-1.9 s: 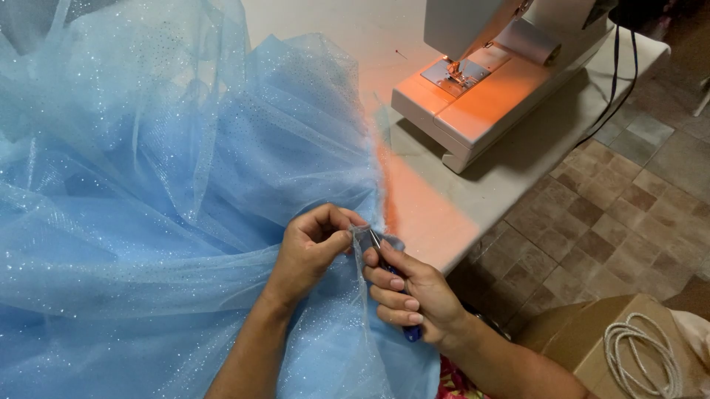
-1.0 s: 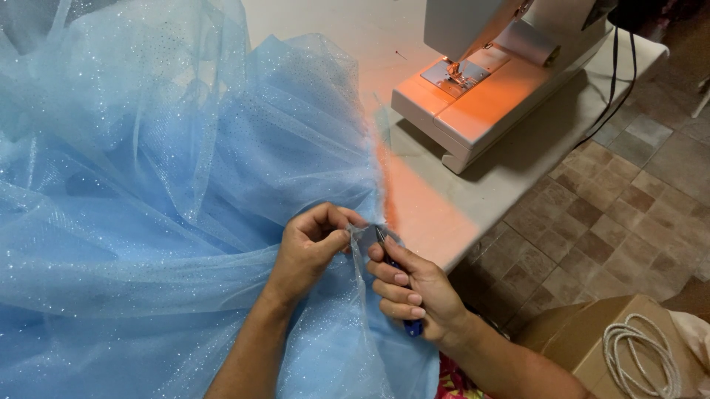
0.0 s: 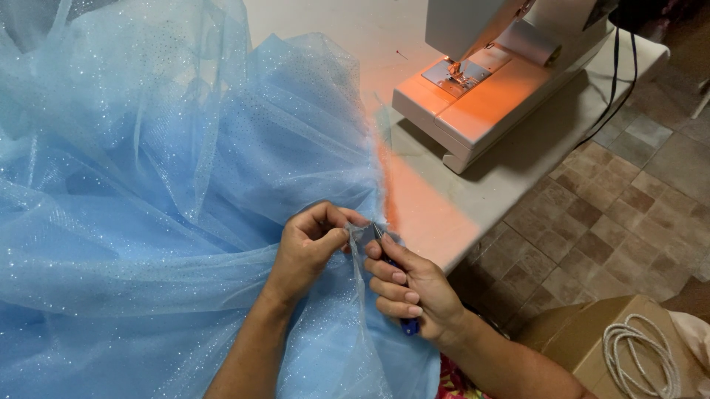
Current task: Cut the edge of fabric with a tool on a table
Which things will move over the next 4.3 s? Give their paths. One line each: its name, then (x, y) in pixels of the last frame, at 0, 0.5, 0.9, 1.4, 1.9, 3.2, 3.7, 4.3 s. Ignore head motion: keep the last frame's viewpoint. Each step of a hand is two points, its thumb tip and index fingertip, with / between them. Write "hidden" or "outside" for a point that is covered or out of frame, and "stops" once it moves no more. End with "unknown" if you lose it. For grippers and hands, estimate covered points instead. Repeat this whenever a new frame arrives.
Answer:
blue-handled thread snips: (394, 275) (396, 277) (437, 223) (434, 204) (422, 210) (406, 260) stops
glittery light-blue tulle fabric: (190, 211) (188, 211) (181, 213) (180, 217) (181, 206) (195, 197) stops
left hand: (348, 231)/(343, 237) (340, 227)/(335, 236) (360, 233)/(358, 231) (401, 228)/(369, 196) (377, 219)/(363, 214) (368, 213)/(372, 214) stops
right hand: (383, 237)/(376, 251) (388, 237)/(377, 254) (397, 220)/(415, 205) (394, 205)/(413, 198) (385, 221)/(401, 205) (396, 223)/(372, 240) (391, 220)/(371, 240) (390, 220)/(372, 241)

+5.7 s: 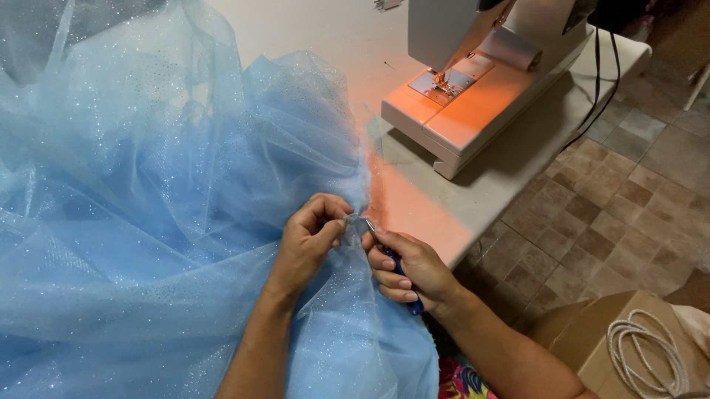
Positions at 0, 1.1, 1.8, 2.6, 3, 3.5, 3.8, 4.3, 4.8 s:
blue-handled thread snips: (394, 263) (382, 264) (382, 264) (384, 265) (400, 221) (402, 222) (396, 223) (420, 221) (410, 226)
left hand: (344, 221)/(345, 223) (341, 223)/(344, 223) (341, 224)/(345, 224) (341, 223)/(345, 223) (339, 221)/(342, 223) (340, 226)/(341, 232) (347, 225)/(344, 229) (391, 244)/(374, 223) (358, 227)/(368, 220)
right hand: (377, 228)/(359, 246) (369, 226)/(349, 242) (368, 225)/(349, 240) (374, 222)/(351, 240) (365, 230)/(376, 212) (371, 235)/(381, 210) (362, 218)/(368, 200) (393, 222)/(387, 201) (382, 224)/(382, 203)

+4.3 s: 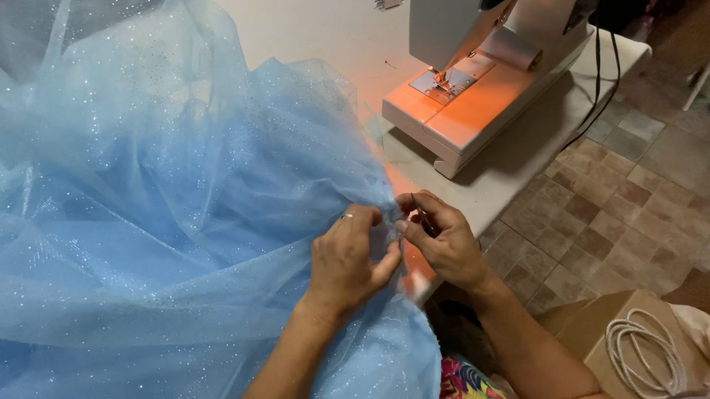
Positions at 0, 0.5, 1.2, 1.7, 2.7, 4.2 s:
blue-handled thread snips: (425, 222) (415, 226) (418, 225) (409, 218) (426, 219) (402, 260)
left hand: (395, 244)/(379, 223) (362, 227)/(373, 220) (363, 222)/(370, 219) (383, 218)/(371, 220) (368, 223)/(365, 217) (363, 224)/(365, 218)
right hand: (397, 222)/(392, 201) (387, 225)/(386, 203) (390, 221)/(389, 204) (378, 221)/(385, 206) (401, 213)/(402, 199) (385, 231)/(371, 250)

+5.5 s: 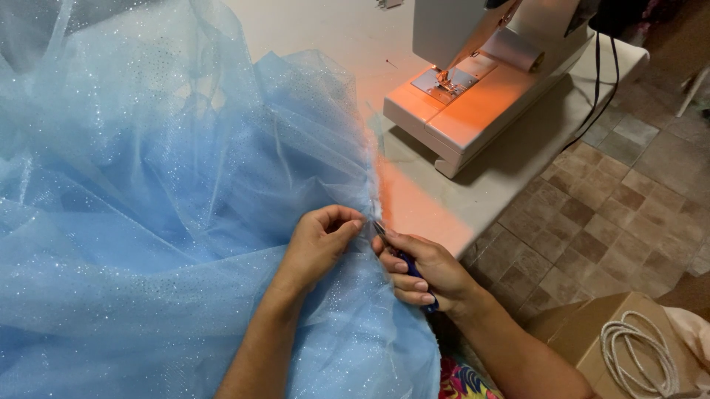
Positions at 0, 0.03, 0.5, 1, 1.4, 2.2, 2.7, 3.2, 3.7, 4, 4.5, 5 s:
blue-handled thread snips: (405, 262) (406, 259) (414, 216) (401, 220) (399, 221) (394, 254) (393, 252) (393, 252) (403, 219) (398, 220) (404, 255) (392, 253)
left hand: (361, 224)/(364, 220) (361, 224)/(364, 220) (353, 219)/(360, 219) (354, 223)/(357, 220) (360, 213)/(360, 213) (354, 212)/(356, 214) (354, 213)/(356, 215) (354, 213)/(356, 215) (351, 211)/(349, 218) (355, 215)/(353, 222) stops
right hand: (388, 230)/(370, 249) (393, 226)/(375, 246) (379, 220)/(394, 208) (372, 219)/(377, 207) (372, 221)/(375, 205) (374, 223)/(361, 244) (373, 217)/(360, 239) (373, 217)/(362, 239) (373, 217)/(380, 207) (377, 214)/(383, 221) (396, 212)/(367, 231) (373, 215)/(358, 237)

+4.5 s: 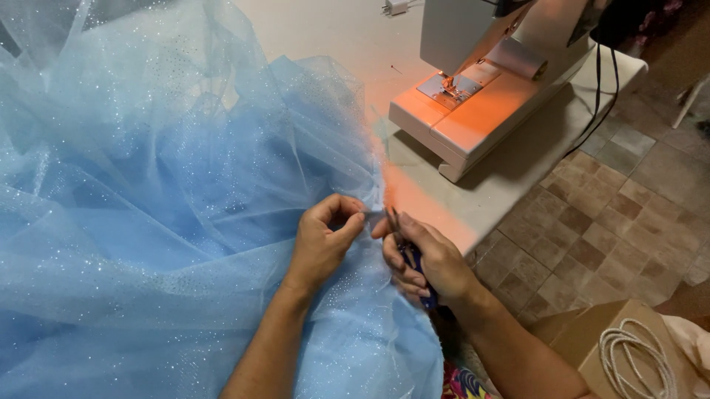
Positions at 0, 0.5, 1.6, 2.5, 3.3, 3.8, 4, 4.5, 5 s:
blue-handled thread snips: (412, 255) (399, 254) (397, 253) (412, 250) (411, 249) (399, 248) stops
right hand: (404, 212)/(376, 231) (381, 216)/(366, 237) (377, 215)/(365, 237) (400, 207)/(383, 220) (401, 209)/(376, 225) (381, 213)/(365, 230) stops

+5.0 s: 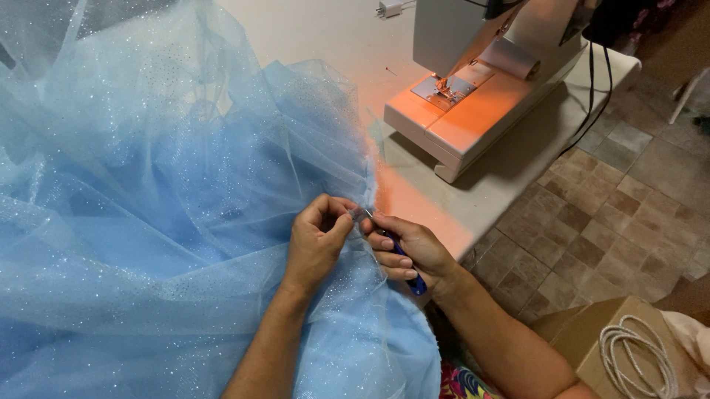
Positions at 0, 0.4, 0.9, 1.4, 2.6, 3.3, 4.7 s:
right hand: (375, 213)/(361, 228) (374, 214)/(360, 229) (373, 213)/(359, 229) (374, 214)/(360, 228) (374, 213)/(356, 227) (373, 213)/(358, 226) (389, 204)/(365, 224)

